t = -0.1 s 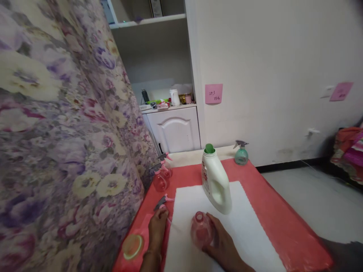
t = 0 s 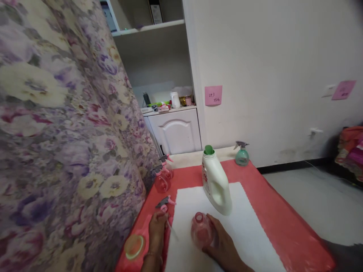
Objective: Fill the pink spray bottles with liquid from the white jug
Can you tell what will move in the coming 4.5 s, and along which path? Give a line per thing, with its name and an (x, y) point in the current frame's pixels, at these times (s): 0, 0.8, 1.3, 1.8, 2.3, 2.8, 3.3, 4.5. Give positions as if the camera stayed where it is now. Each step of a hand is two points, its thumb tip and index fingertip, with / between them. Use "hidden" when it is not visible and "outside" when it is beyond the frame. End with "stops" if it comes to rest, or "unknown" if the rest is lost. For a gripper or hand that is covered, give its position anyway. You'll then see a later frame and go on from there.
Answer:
round pink spray bottle body: (201, 230) (201, 230) (202, 229) (204, 231) (204, 231) (204, 228) (209, 240) (229, 243)
grey and pink spray head: (164, 204) (158, 197) (180, 188) (199, 210) (197, 212) (195, 210) (192, 209) (217, 213)
left hand: (169, 212)/(167, 215) (168, 205)/(163, 204) (189, 195)/(188, 196) (204, 214)/(198, 207) (203, 219)/(199, 210) (201, 216)/(197, 203) (197, 217)/(194, 207) (222, 224)/(215, 213)
right hand: (209, 248)/(207, 215) (207, 246)/(208, 216) (207, 244)/(208, 216) (206, 246)/(207, 216) (202, 250)/(207, 213) (201, 243)/(200, 213) (207, 257)/(208, 218) (226, 258)/(230, 223)

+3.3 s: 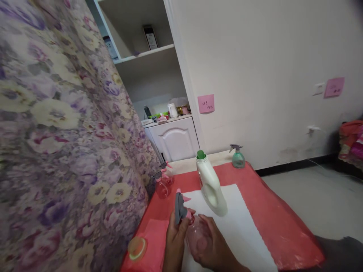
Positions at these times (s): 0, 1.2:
round pink spray bottle body: (199, 236) (217, 240)
grey and pink spray head: (181, 208) (199, 211)
left hand: (187, 216)/(186, 208) (209, 221)/(205, 213)
right hand: (199, 254)/(200, 218) (218, 256)/(220, 222)

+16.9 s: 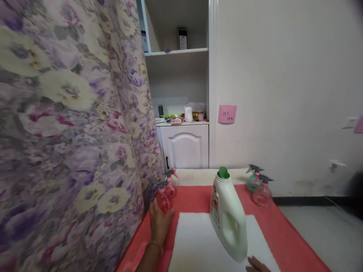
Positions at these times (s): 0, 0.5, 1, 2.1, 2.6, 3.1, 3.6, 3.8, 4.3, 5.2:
oval pink spray bottle body: (163, 202) (176, 219) (193, 242) outside outside outside outside outside outside outside
grey and pink spray head: (161, 186) (171, 199) (184, 216) (244, 247) (242, 257) (237, 259) (241, 264) (242, 265) (242, 267) (238, 263)

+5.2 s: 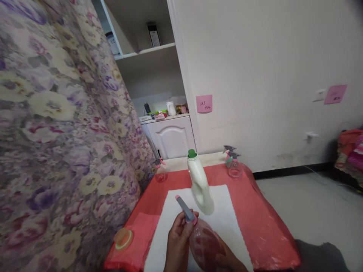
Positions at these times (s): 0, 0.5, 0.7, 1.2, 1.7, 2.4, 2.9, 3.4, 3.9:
grey and pink spray head: (185, 209) (183, 209) (182, 208) (180, 208) (180, 208) (180, 208) (177, 208) (174, 209) (151, 202)
left hand: (192, 220)/(192, 213) (190, 218)/(189, 211) (189, 219)/(189, 211) (188, 218)/(187, 210) (188, 218)/(186, 209) (184, 217)/(185, 207) (182, 214)/(183, 205) (179, 214)/(179, 205) (154, 208)/(154, 199)
right hand: (217, 258)/(201, 229) (220, 245)/(203, 231) (221, 238)/(202, 235) (221, 245)/(205, 231) (222, 245)/(205, 233) (219, 240)/(202, 237) (217, 249)/(206, 228) (218, 262)/(205, 229) (215, 259)/(207, 229)

